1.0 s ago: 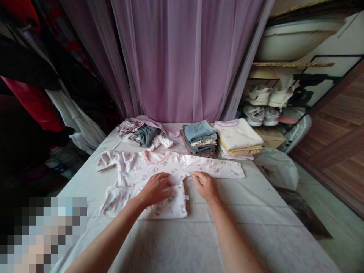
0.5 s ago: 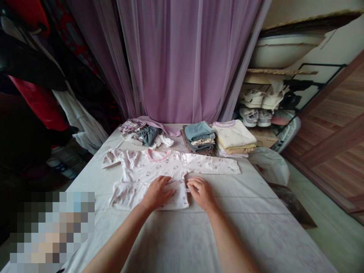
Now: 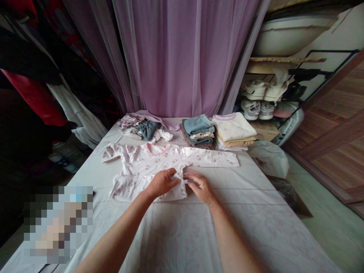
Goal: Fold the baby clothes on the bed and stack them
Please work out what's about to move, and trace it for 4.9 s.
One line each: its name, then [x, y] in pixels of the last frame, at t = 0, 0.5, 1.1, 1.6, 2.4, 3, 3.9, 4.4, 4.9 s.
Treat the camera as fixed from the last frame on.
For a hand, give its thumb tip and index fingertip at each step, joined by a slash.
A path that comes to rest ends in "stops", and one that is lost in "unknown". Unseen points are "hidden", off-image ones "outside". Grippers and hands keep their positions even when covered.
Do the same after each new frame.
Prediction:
pale pink patterned long-sleeve baby shirt: [155, 167] [150, 168] [155, 181] [155, 183] [147, 196] [149, 190] [151, 185] stops
left hand: [178, 179]/[176, 179] [170, 178]/[168, 181] [159, 223]/[158, 209] [141, 204]/[145, 197] [94, 245]/[109, 235] [108, 190]/[113, 188] [116, 182]/[116, 182] [119, 182]/[116, 185] [121, 176]/[119, 179]
right hand: [188, 182]/[183, 179] [184, 192]/[180, 194] [184, 215]/[179, 212] [185, 226]/[179, 225] [191, 233]/[181, 232] [193, 218]/[192, 221] [190, 190]/[190, 189] [185, 179]/[185, 181] [190, 175]/[188, 176]

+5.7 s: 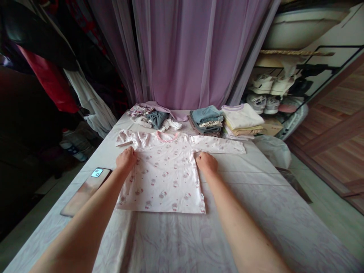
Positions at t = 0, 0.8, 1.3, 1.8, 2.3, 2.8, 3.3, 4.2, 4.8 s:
left hand: [135, 152]/[134, 154] [132, 152]/[133, 154] [134, 152]/[134, 154] [134, 151]/[134, 153] [134, 152]/[134, 154] [130, 152]/[132, 153] [136, 153]/[134, 155] [190, 172]/[189, 161] [146, 164]/[147, 158]
right hand: [199, 157]/[198, 159] [193, 157]/[192, 159] [193, 156]/[192, 158] [192, 159]/[191, 162] [191, 159]/[190, 160] [198, 158]/[198, 160] [194, 153]/[193, 160] [193, 153]/[193, 150] [199, 160]/[197, 160]

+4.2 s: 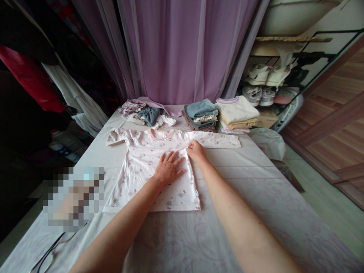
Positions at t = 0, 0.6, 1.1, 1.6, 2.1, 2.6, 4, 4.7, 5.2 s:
left hand: [185, 170]/[184, 158] [140, 163]/[140, 157] [124, 170]/[123, 170] [119, 172]/[116, 171] [172, 177]/[175, 170] [187, 164]/[189, 157] [159, 213]/[159, 195] [146, 207]/[147, 206] [151, 213]/[153, 202]
right hand: [188, 149]/[188, 146] [194, 157]/[192, 156] [191, 173]/[190, 167] [190, 188]/[187, 176] [189, 193]/[188, 190] [191, 204]/[188, 202] [191, 186]/[193, 191] [192, 188]/[188, 179] [181, 199]/[177, 197]

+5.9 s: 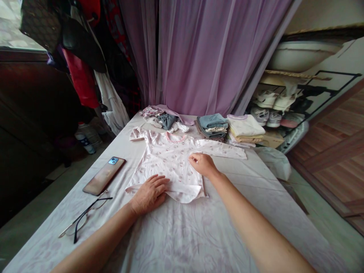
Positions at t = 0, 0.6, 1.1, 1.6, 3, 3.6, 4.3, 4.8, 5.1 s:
pale pink patterned long-sleeve baby shirt: [172, 161] [168, 163] [165, 164] [165, 161] [175, 164] stops
left hand: [163, 194]/[168, 194] [167, 196]/[168, 196] [167, 197]/[169, 197] [167, 197]/[169, 197] [130, 190]/[134, 189] [126, 187]/[132, 185] [153, 203]/[162, 191] [167, 203]/[173, 192] [169, 202]/[175, 189]
right hand: [190, 160]/[187, 162] [175, 143]/[174, 143] [177, 139]/[176, 138] unknown

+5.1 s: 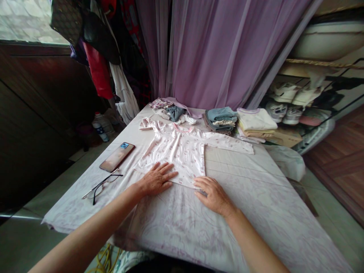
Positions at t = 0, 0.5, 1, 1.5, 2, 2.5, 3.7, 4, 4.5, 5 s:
left hand: [171, 184]/[177, 173] [180, 185]/[181, 179] [173, 177]/[176, 177] [143, 170]/[151, 167] [141, 172]/[148, 172] [162, 154]/[163, 150] [167, 137]/[165, 132] [167, 137]/[165, 132] [169, 138]/[168, 134] [173, 142]/[174, 137]
right hand: [197, 190]/[192, 186] [197, 180]/[193, 183] [195, 183]/[191, 183] [198, 180]/[194, 179] [201, 186]/[192, 185] [189, 166]/[185, 164] [190, 151]/[194, 144] [194, 147]/[194, 145] [181, 126]/[181, 126] [177, 125]/[179, 127]

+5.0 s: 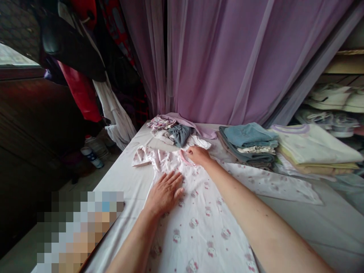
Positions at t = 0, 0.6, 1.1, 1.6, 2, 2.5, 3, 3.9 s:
left hand: [184, 189]/[183, 175] [185, 190]/[181, 173] [184, 189]/[180, 173] [184, 188]/[180, 173] [181, 184]/[176, 169] [177, 180]/[175, 169] [209, 239]/[204, 213] [205, 254]/[200, 225]
right hand: [185, 152]/[188, 154] [183, 149]/[181, 149] [202, 154]/[204, 157] [204, 152]/[204, 152] [198, 188]/[193, 175] [201, 212]/[200, 191] [231, 266]/[223, 230] outside/[218, 246]

